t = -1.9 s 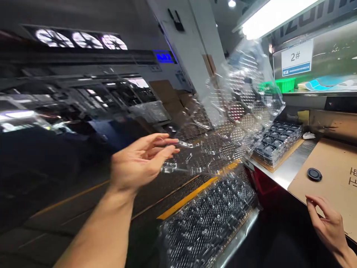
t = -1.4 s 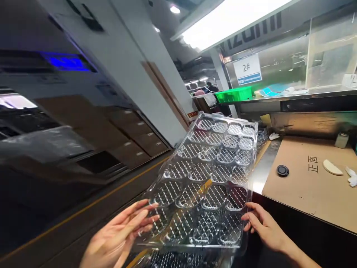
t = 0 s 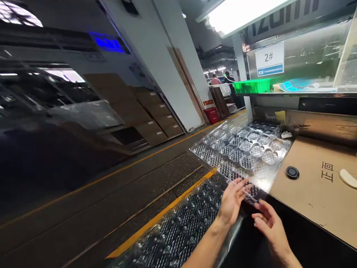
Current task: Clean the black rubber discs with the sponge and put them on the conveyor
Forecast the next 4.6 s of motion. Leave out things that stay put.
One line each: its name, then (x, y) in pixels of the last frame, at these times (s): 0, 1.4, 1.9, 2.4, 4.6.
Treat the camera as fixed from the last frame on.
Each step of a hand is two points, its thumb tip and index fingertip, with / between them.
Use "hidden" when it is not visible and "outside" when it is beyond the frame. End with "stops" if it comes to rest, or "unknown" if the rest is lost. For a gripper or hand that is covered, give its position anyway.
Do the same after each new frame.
clear plastic blister tray: (244, 155) (245, 142) (245, 143) (245, 138) (245, 138)
cream half-round sponge: (349, 179) (349, 179) (349, 179) (349, 179) (346, 168)
left hand: (244, 183)/(241, 179) (229, 134)/(226, 133) (228, 136)/(225, 136) unknown
right hand: (257, 219)/(259, 202) (252, 149)/(258, 143) (252, 149)/(257, 144) (275, 173)/(276, 168) (340, 174)/(339, 166)

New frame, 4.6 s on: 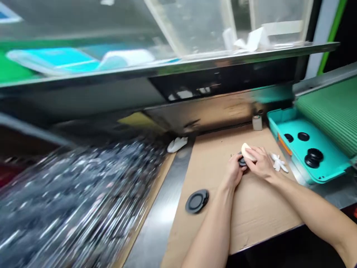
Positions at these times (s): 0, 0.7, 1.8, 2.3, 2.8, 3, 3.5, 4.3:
cream half-round sponge: (247, 151) (231, 158) (243, 151) (242, 161) (239, 154) (241, 150) (237, 156) (244, 162)
black rubber disc: (243, 161) (234, 158) (243, 160) (241, 156) (243, 158) (245, 158) (240, 159) (244, 157)
left hand: (241, 156)/(241, 157) (232, 150)/(242, 147) (241, 152)/(245, 153) (235, 149)/(243, 147) (238, 150)/(245, 149) stops
right hand: (246, 158)/(244, 150) (236, 164)/(232, 156) (247, 156)/(245, 149) (245, 159)/(242, 153) (245, 153)/(247, 146) (244, 151)/(248, 144) (244, 154)/(246, 147) (248, 156)/(247, 154)

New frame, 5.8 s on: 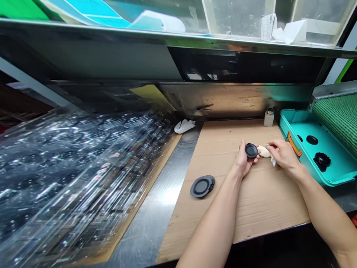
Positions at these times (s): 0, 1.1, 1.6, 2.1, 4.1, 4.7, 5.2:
cream half-round sponge: (264, 152) (264, 152) (264, 152) (264, 152) hidden (250, 142) (267, 145)
small white cloth: (274, 159) (273, 164) (267, 166) (262, 174) (276, 162) (276, 162) hidden
left hand: (242, 139)/(257, 146) (249, 142)/(262, 153) (250, 140)/(259, 154) (247, 142)/(254, 153) unknown
right hand: (268, 147)/(266, 147) (267, 147)/(265, 150) (259, 150)/(258, 151) (256, 154)/(254, 157) unknown

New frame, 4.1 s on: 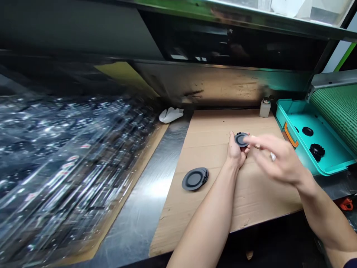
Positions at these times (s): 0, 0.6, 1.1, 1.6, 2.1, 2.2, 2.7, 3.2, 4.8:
cream half-round sponge: hidden (245, 132) (264, 136) (269, 137) (267, 139) (267, 139) (267, 138) (266, 139) (287, 137)
black rubber disc: hidden (246, 140) (243, 142) (251, 154) (238, 173) (237, 175) (236, 174) (211, 187) (211, 130)

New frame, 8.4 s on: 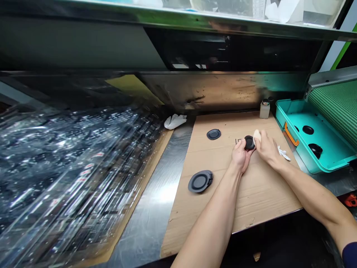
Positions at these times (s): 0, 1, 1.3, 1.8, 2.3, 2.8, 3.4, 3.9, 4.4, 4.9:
cream half-round sponge: (257, 137) (264, 139) (264, 141) (260, 142) (253, 147) (265, 149) stops
black rubber disc: (249, 143) (254, 141) (252, 142) (244, 143) (247, 147) (238, 146) (254, 154) (251, 149) (250, 145) (244, 143)
small white cloth: (283, 153) (283, 153) (283, 153) (283, 153) (283, 153) (281, 157) (265, 162) (271, 96) stops
left hand: (245, 138)/(249, 137) (261, 147)/(244, 128) (259, 145)/(238, 128) (236, 135)/(247, 132) (237, 135)/(252, 141) (234, 143)/(244, 140) (248, 137)/(257, 151) (243, 139)/(256, 142) (241, 134)/(254, 138) (234, 133)/(248, 137)
right hand: (254, 141)/(255, 137) (262, 140)/(262, 135) (262, 142)/(262, 139) (260, 140)/(260, 136) (256, 140)/(256, 137) (277, 143)/(278, 145) (255, 147)/(254, 148) (271, 97)/(271, 97) (270, 99)/(269, 101) (266, 90)/(267, 91)

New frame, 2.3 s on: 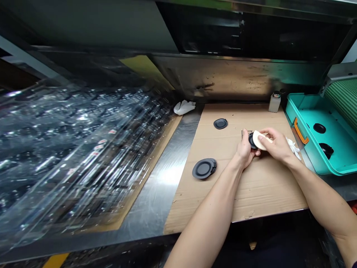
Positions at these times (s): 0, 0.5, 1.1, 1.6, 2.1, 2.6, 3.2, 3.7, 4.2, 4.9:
cream half-round sponge: (260, 140) (272, 143) stops
black rubber disc: (253, 140) (244, 138) (260, 147) (257, 142) (256, 138) (250, 135) (257, 143) (260, 147) (261, 148) (247, 138)
small white cloth: (294, 148) (287, 154) (270, 157) (283, 87) (279, 90) (282, 88) (259, 136) (265, 142) (266, 142) (281, 130)
left hand: (244, 126)/(259, 134) (241, 135)/(250, 132) (255, 130)/(263, 145) (250, 131)/(263, 136) (248, 125)/(261, 131) (242, 124)/(256, 129) (254, 129)/(261, 142) (258, 132)/(263, 150) (258, 133)/(264, 149) (244, 134)/(255, 132)
right hand: (263, 133)/(263, 130) (284, 139)/(286, 141) (261, 140)/(260, 142) (283, 89)/(283, 89) (282, 92)/(280, 93) (279, 80)/(280, 82) (261, 136)/(259, 139) (264, 140)/(262, 145) (265, 141)/(263, 145) (277, 127)/(276, 129)

